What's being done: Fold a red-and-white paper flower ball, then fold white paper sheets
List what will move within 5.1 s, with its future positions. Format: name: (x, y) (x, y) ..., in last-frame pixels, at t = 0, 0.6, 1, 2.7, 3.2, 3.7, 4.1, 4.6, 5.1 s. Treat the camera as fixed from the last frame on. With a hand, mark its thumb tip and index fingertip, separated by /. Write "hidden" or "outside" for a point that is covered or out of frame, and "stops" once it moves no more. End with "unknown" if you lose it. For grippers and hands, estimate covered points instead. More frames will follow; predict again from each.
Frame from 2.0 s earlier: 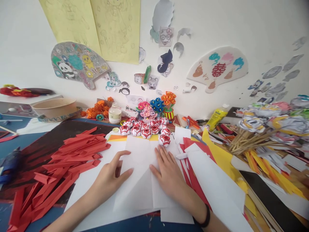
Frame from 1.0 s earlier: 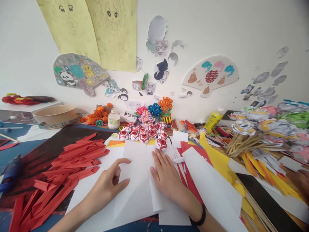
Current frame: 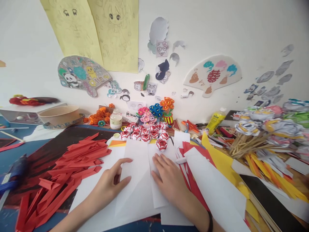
creased white paper sheet: (137, 177) (136, 176) (137, 176) (133, 178) (139, 173) (137, 183) (146, 164) (151, 167) (144, 175)
left hand: (130, 175)/(131, 161) (130, 178)/(134, 167) (130, 179)/(133, 169) (125, 190)/(131, 170) (124, 187)/(132, 169) (131, 172)/(132, 160) (130, 159)/(136, 147) (135, 176)/(150, 161) (143, 168)/(143, 162)
right hand: (154, 170)/(152, 157) (154, 171)/(151, 156) (154, 171)/(152, 156) (160, 205)/(173, 207) (150, 177)/(150, 175) (146, 182)/(148, 185) (156, 169)/(152, 165) (159, 162)/(153, 160) (153, 169)/(149, 169)

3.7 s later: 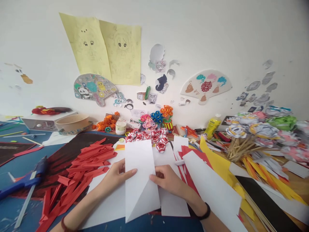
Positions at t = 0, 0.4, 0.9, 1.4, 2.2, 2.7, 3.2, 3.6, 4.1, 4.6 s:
creased white paper sheet: (141, 177) (149, 163) (153, 165) (147, 171) (146, 169) (146, 169) (146, 169) (144, 167) stops
left hand: (137, 167)/(137, 159) (135, 158)/(140, 149) (139, 173)/(152, 160) (146, 164)/(146, 161) (144, 164)/(144, 158) (143, 164)/(143, 161) (142, 165)/(143, 160) (142, 162)/(142, 160) (142, 161)/(141, 160) (142, 162)/(143, 158)
right hand: (148, 176)/(150, 180) (157, 165)/(154, 164) (159, 160)/(154, 159) (154, 165)/(151, 167) (157, 162)/(158, 165) (157, 162)/(157, 167) (157, 162)/(157, 167) (156, 164)/(154, 169) (152, 172)/(154, 178) (153, 171)/(155, 178)

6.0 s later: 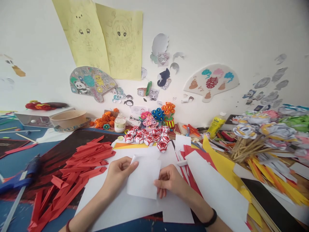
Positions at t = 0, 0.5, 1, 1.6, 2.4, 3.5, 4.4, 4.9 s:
creased white paper sheet: (144, 177) (143, 181) (144, 177) (145, 175) (147, 171) (148, 167) (155, 211) (159, 188)
left hand: (138, 162)/(135, 169) (134, 157)/(127, 169) (136, 160)/(129, 171) (136, 162)/(126, 174) (140, 166)/(128, 177) (136, 162)/(134, 171) (149, 182)/(143, 192) (138, 166)/(133, 178)
right hand: (152, 185)/(157, 189) (152, 190)/(156, 192) (154, 186)/(158, 189) (153, 183)/(158, 188) (155, 178)/(161, 184) (156, 172)/(157, 178) (154, 180)/(155, 186) (162, 164)/(164, 170)

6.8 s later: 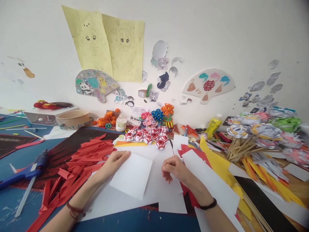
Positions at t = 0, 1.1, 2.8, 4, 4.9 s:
creased white paper sheet: (133, 175) (140, 180) (148, 178) (159, 184) (147, 194)
left hand: (132, 154)/(124, 164) (139, 157)/(138, 168) (151, 167)/(154, 156) (144, 165)/(139, 174) (154, 167)/(148, 175)
right hand: (162, 168)/(163, 176) (157, 174)/(150, 162) (154, 167)/(157, 172) (160, 162)/(167, 166) (154, 176)/(155, 180)

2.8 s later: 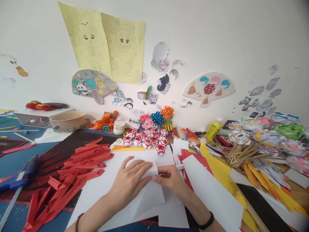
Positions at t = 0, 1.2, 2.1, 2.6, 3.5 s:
creased white paper sheet: (147, 190) (159, 196) (146, 208) (144, 178) (157, 193)
left hand: (150, 176)/(153, 164) (143, 175)/(138, 185) (153, 177)/(147, 185) (136, 157)/(134, 164) (145, 175)/(143, 182)
right hand: (154, 177)/(156, 182) (160, 171)/(167, 175) (153, 186)/(155, 191) (159, 165)/(153, 168) (158, 167)/(170, 176)

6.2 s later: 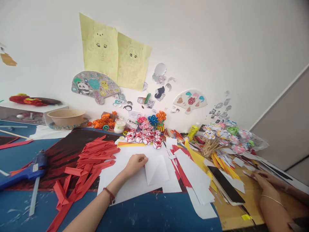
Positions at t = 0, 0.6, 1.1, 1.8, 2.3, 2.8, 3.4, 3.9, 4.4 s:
creased white paper sheet: (156, 169) (157, 170) (157, 159) (151, 151) (150, 151) (153, 149) (151, 151) (151, 149) (154, 152)
left hand: (148, 159)/(146, 165) (149, 159)/(146, 165) (149, 151)/(147, 157) (144, 144)/(143, 148) (141, 146)/(142, 144) (151, 153)/(157, 146) (151, 157)/(155, 150) (155, 158)/(153, 154) (152, 153)/(151, 154)

